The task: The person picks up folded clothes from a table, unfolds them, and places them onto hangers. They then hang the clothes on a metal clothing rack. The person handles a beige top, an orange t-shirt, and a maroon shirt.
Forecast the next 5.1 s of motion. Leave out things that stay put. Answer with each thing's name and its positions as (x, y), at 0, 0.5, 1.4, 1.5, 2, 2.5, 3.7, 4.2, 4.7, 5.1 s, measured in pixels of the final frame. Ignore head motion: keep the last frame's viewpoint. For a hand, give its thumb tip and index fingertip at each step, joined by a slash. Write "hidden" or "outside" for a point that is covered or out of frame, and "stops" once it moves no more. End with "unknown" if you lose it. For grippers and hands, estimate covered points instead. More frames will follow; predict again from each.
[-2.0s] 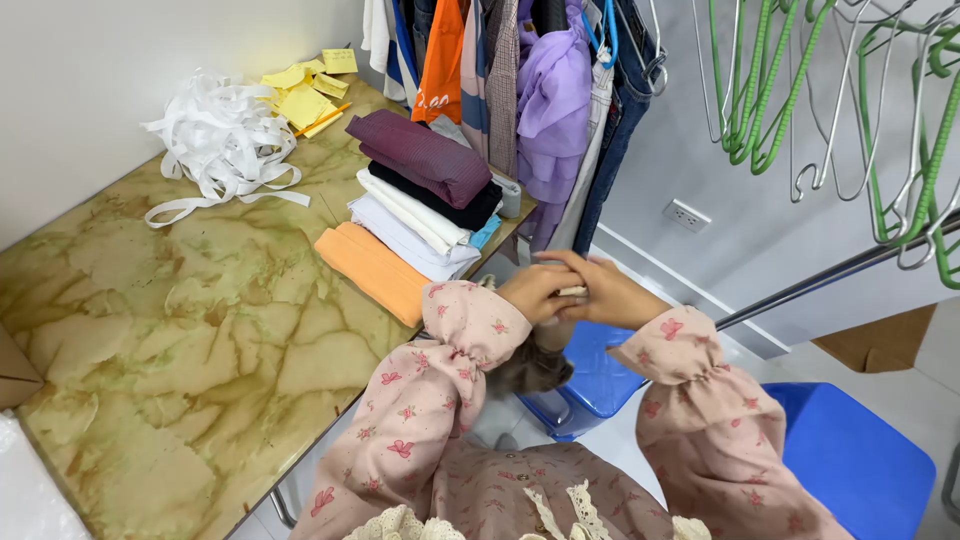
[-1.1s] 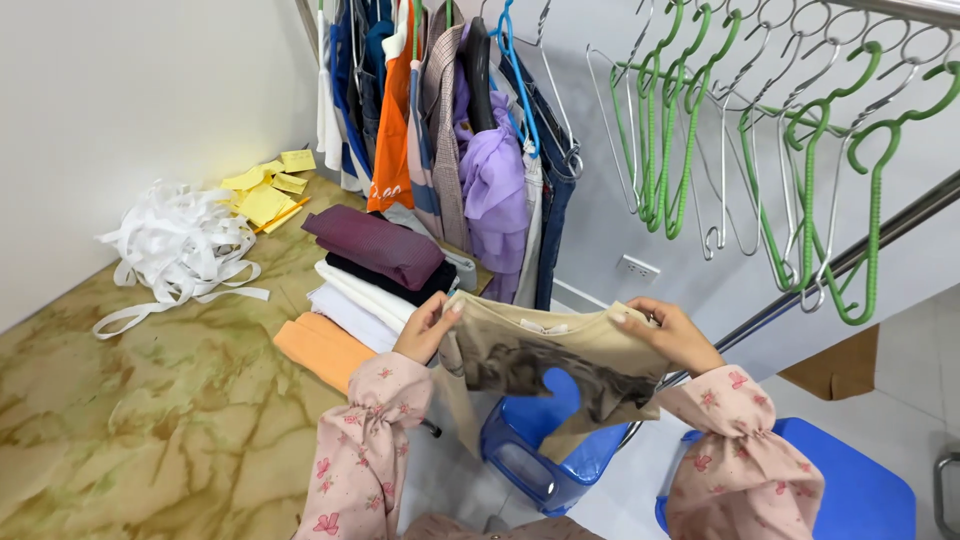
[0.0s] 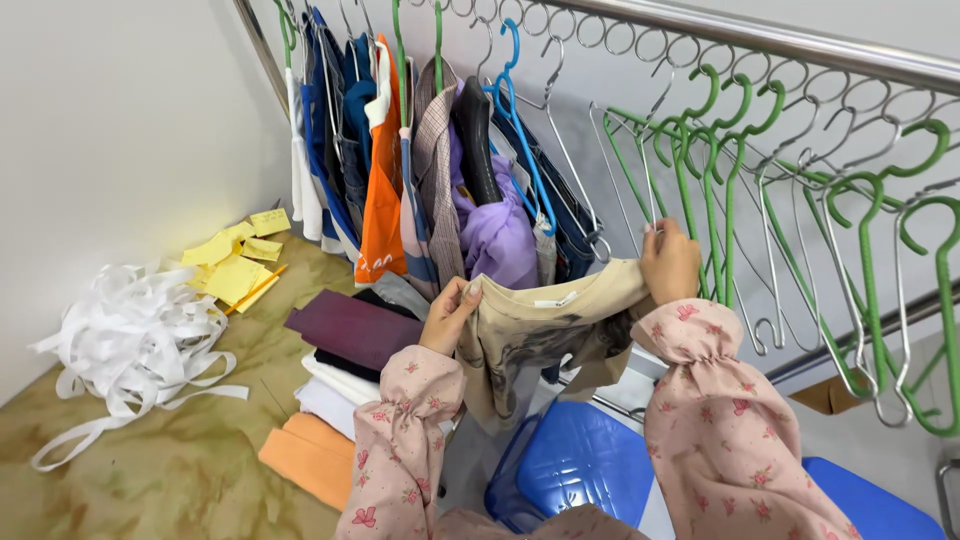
beige printed top: (547, 333) (555, 355) (567, 462) (564, 479) (536, 521) (532, 505) (554, 525) (536, 483) (563, 471) (595, 479)
silver wire hanger: (633, 172) (653, 182) (645, 344) (626, 336) (640, 405) (649, 395) (667, 392) (614, 422) (612, 406) (613, 432)
left hand: (474, 284)/(477, 299) (455, 302)/(463, 314) (492, 405)/(494, 410) (506, 411)/(509, 418) (517, 436)/(515, 446) (530, 447)/(526, 459) (545, 426)/(546, 437) (433, 420)/(439, 425) (478, 450)/(477, 458) (523, 452)/(509, 434)
right hand: (649, 231)/(653, 230) (669, 242)/(665, 243) (626, 367)/(637, 377) (622, 361)/(626, 376) (634, 383)/(653, 440) (645, 380)/(669, 432) (640, 391)/(669, 433) (605, 391)/(604, 414) (621, 362)/(612, 362) (612, 411)/(596, 400)

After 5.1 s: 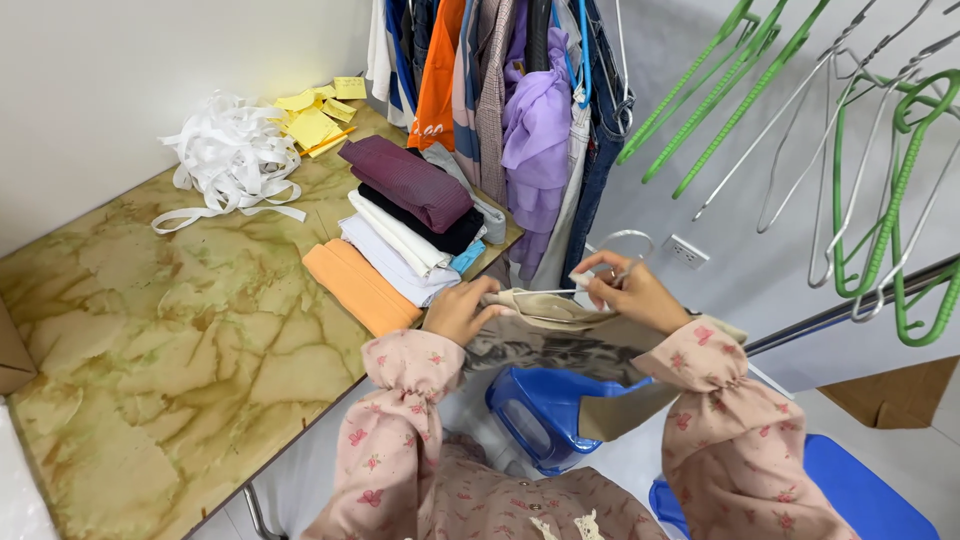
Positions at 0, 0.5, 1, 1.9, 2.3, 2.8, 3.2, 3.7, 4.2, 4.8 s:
beige printed top: (558, 342) (594, 356) (632, 352) (607, 269) (592, 236) (609, 128) (608, 138) (618, 135) stops
silver wire hanger: (578, 289) (608, 274) (628, 224) (667, 149) (643, 92) (645, 1) (639, 21) stops
left hand: (503, 308)/(496, 291) (532, 266)/(529, 265) (583, 210)/(587, 200) (625, 136)/(632, 130) (574, 139)/(576, 128) (571, 100)/(587, 117) (567, 102)/(586, 118) (545, 159)/(561, 167) (431, 250)/(445, 250) (359, 384)/(337, 391)
right hand: (587, 283)/(576, 271) (668, 320)/(662, 330) (634, 260)/(632, 250) (642, 194)/(644, 196) (618, 129)/(624, 129) (631, 51)/(632, 36) (621, 77)/(634, 64) (624, 130)/(633, 116) (463, 225)/(461, 214) (388, 248)/(388, 236)

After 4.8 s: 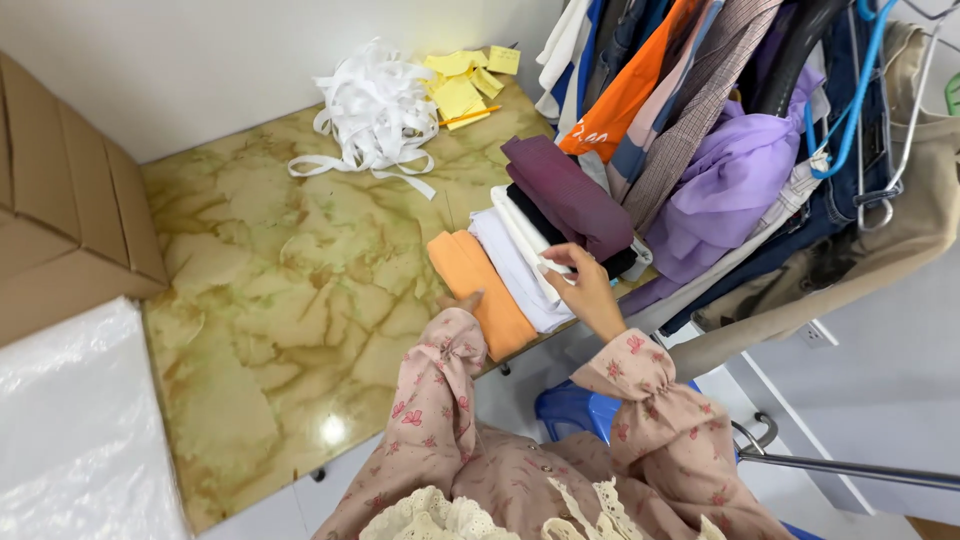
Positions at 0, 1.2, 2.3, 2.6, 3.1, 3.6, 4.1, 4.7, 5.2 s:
light orange printed t-shirt: (480, 288) (533, 260) (555, 277) (655, 290) (725, 344) (812, 375) (736, 407) (722, 349) (768, 369)
left hand: (450, 379)/(424, 375) (521, 256)/(520, 244) (523, 304)/(516, 289) (609, 307)/(596, 296) (733, 341)/(711, 334) (777, 434)/(779, 426) (730, 431)/(689, 409) (732, 437)/(731, 426) (712, 396)/(691, 387)
right hand: (543, 271)/(545, 257) (541, 275)/(546, 253) (606, 217)/(581, 215) (729, 249)/(695, 232) (734, 364)/(763, 331) (818, 373)/(784, 353) (772, 386)/(737, 382) (761, 386)/(738, 372) (770, 378)/(742, 372)

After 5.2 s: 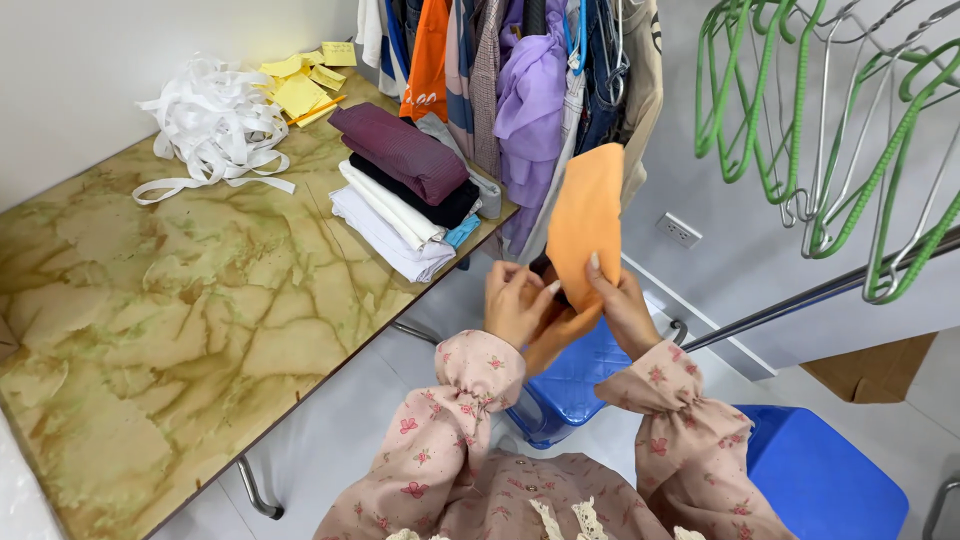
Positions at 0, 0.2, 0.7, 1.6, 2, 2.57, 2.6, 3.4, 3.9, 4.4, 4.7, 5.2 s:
light orange printed t-shirt: (582, 247) (571, 253) (521, 270) (573, 291) (522, 307) (558, 319) (558, 320) (545, 313) (500, 316) (551, 304) (581, 323) (558, 327)
left hand: (555, 289)/(539, 287) (590, 301)/(566, 284) (577, 285)/(579, 260) (575, 291)/(550, 300) (567, 260)/(586, 259) (559, 287)/(567, 252) (558, 286)/(568, 257) (540, 271)/(548, 256) (520, 246)/(522, 253) (529, 290)/(518, 240) (552, 315)/(551, 275) (520, 241)/(525, 230)
right hand: (587, 255)/(575, 261) (590, 247)/(583, 245) (567, 254)/(561, 246) (580, 258)/(578, 252) (558, 263)/(551, 254) (593, 272)/(587, 273) (594, 275)/(587, 275) (578, 281)/(577, 249) (550, 290)/(534, 287) (559, 254)/(563, 249) (580, 249)/(563, 259) (602, 247)/(592, 252)

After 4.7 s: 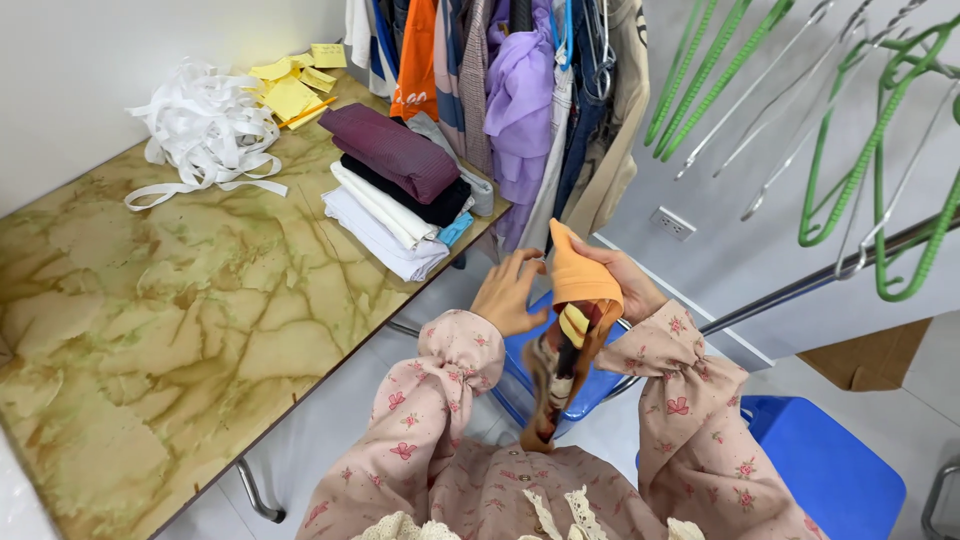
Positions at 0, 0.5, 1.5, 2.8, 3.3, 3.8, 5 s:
light orange printed t-shirt: (573, 322) (551, 327) (528, 287) (546, 205) (546, 205) (535, 196) (507, 301)
green plastic hanger: (675, 72) (675, 72) (675, 72) (675, 72) outside outside (719, 149)
left hand: (545, 315)/(543, 275) (511, 242)/(515, 231) (452, 195)/(455, 194) (527, 145)/(525, 148) (527, 141)/(525, 144) (496, 123)/(494, 121) (549, 221)/(547, 226)
right hand: (571, 248)/(554, 259) (593, 246)/(583, 251) (643, 246)/(622, 244) (670, 100)/(690, 82) (641, 76)/(671, 67) (655, 73)/(669, 58) (773, 188)/(714, 169)

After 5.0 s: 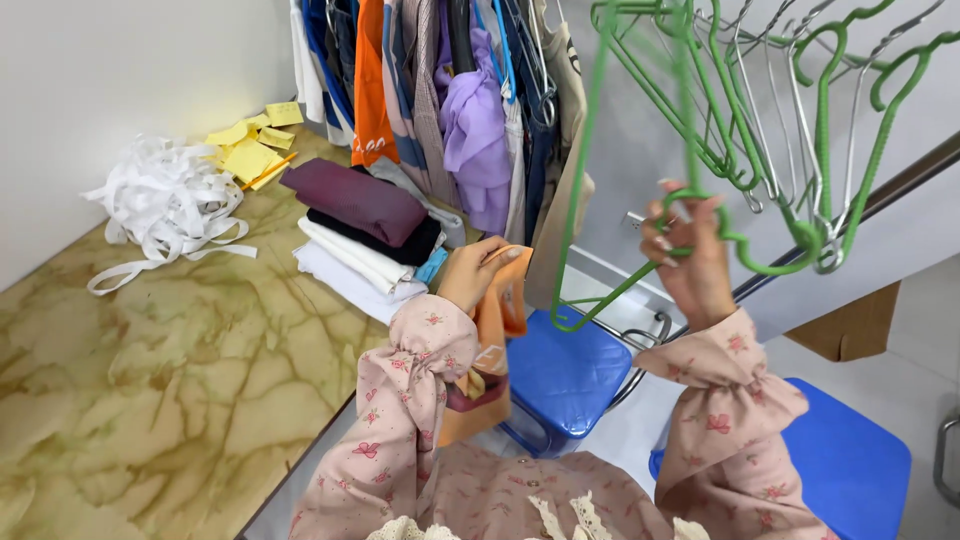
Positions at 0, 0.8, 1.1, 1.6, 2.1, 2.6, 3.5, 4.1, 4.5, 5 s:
light orange printed t-shirt: (487, 337) (514, 340) (516, 330) (528, 327) (554, 342) (543, 351) (542, 333) (559, 350) (558, 346) (559, 326)
green plastic hanger: (645, 195) (553, 263) (553, 258) (562, 259) (591, 254) (589, 249) (578, 240) (605, 253) (595, 251) (592, 233)
left hand: (516, 252)/(516, 257) (488, 223)/(498, 232) (455, 217)/(469, 223) (419, 225)/(432, 236) (487, 297)/(488, 268) (486, 318)/(497, 294) (449, 256)/(449, 257) (486, 294)/(487, 295) (494, 273)/(493, 272) (444, 282)/(440, 277)
right hand: (721, 195)/(664, 183) (626, 267)/(584, 286) (615, 258)/(622, 266) (626, 260)/(635, 272) (641, 228)/(654, 235) (636, 221)/(653, 229) (612, 220)/(629, 230) (617, 222)/(643, 227) (604, 223)/(625, 232) (616, 196)/(634, 207)

